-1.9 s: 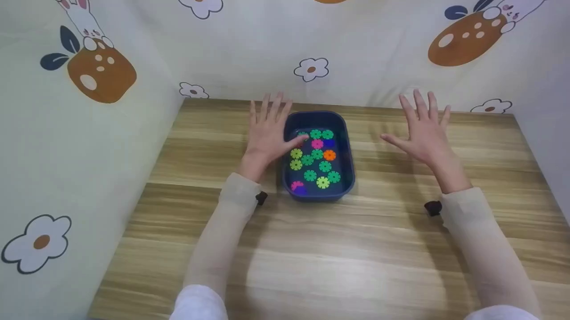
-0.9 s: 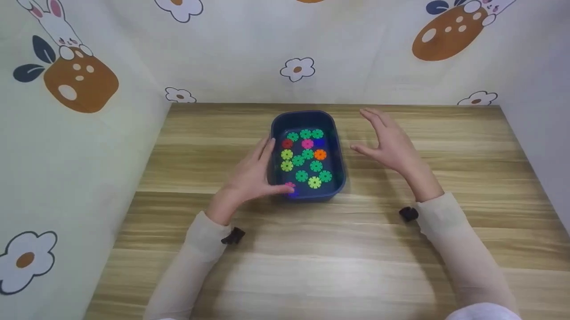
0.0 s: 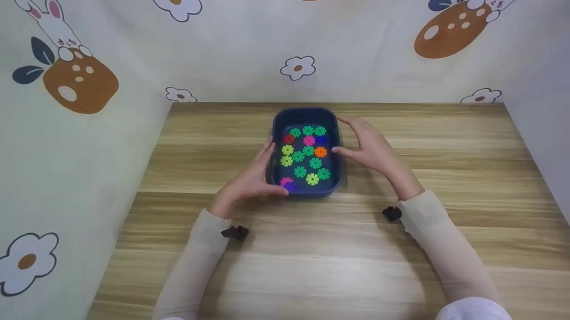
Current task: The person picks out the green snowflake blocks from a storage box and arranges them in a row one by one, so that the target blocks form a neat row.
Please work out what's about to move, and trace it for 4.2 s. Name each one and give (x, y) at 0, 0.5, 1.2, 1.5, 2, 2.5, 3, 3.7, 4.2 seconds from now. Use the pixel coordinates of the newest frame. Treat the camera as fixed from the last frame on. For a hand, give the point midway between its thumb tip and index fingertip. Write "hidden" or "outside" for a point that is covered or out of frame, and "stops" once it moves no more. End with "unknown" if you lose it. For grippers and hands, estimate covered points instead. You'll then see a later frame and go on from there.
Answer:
right hand: (331, 136) (317, 139) (301, 145) (295, 153) (296, 169) (302, 168) (301, 170) (300, 180) (294, 181)

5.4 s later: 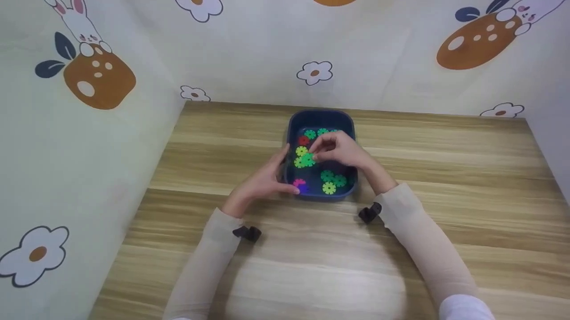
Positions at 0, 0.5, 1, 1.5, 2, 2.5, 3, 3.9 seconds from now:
green snowflake block: (308, 160) (316, 151) (327, 143) (339, 135) (351, 133) (360, 130) (368, 128) (375, 131)
right hand: (308, 158) (318, 147) (328, 141) (342, 134) (353, 132) (362, 130) (371, 129) (378, 132)

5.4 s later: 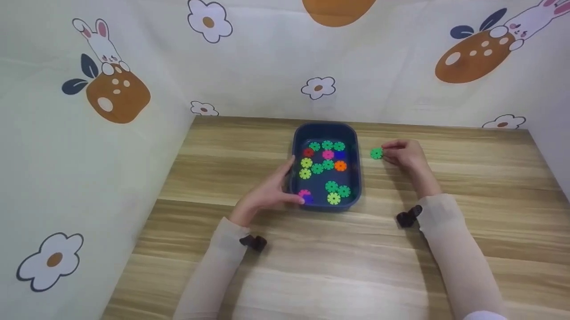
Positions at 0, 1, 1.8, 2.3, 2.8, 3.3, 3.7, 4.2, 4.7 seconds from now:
right hand: (380, 152) (373, 145) (353, 144) (338, 148) (328, 151) (320, 154) (313, 159) (312, 169) (311, 177)

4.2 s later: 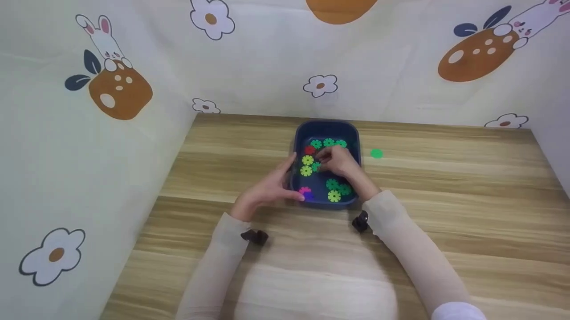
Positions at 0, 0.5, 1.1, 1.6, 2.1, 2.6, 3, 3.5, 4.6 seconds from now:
green snowflake block: (317, 166) (315, 173) (310, 173) (307, 170) (308, 160) (317, 152) (331, 145) (350, 139) (385, 141)
right hand: (313, 166) (312, 175) (308, 171) (307, 167) (309, 157) (318, 149) (333, 143) (353, 137) (387, 142)

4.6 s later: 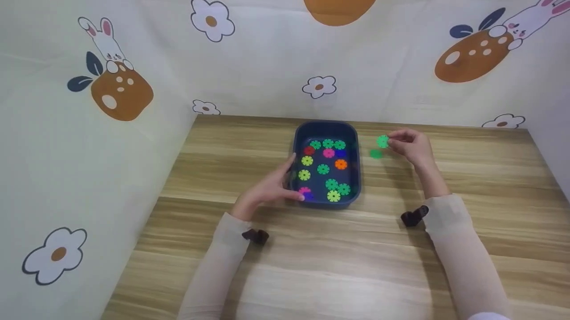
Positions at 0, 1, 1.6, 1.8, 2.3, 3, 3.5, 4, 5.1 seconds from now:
green snowflake block: (383, 141) (387, 153) stops
right hand: (385, 142) (390, 153) (390, 153) (391, 151) (389, 146) (371, 141) (354, 144) (336, 149) (315, 166)

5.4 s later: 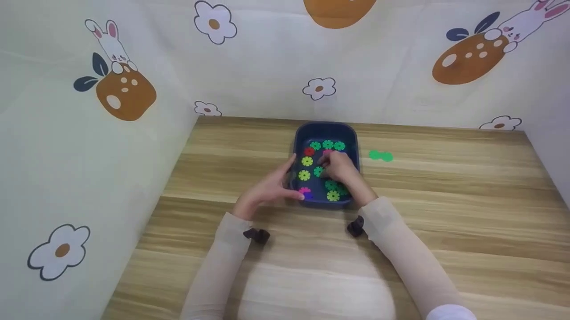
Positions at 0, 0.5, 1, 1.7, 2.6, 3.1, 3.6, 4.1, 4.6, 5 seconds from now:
green snowflake block: (319, 172) (317, 171) (315, 167) (313, 159) (340, 143) (362, 138) (389, 135) (404, 146) (403, 154) (400, 156)
right hand: (317, 173) (315, 170) (314, 165) (313, 157) (343, 142) (366, 137) (391, 137) (406, 147) (405, 154) (400, 157)

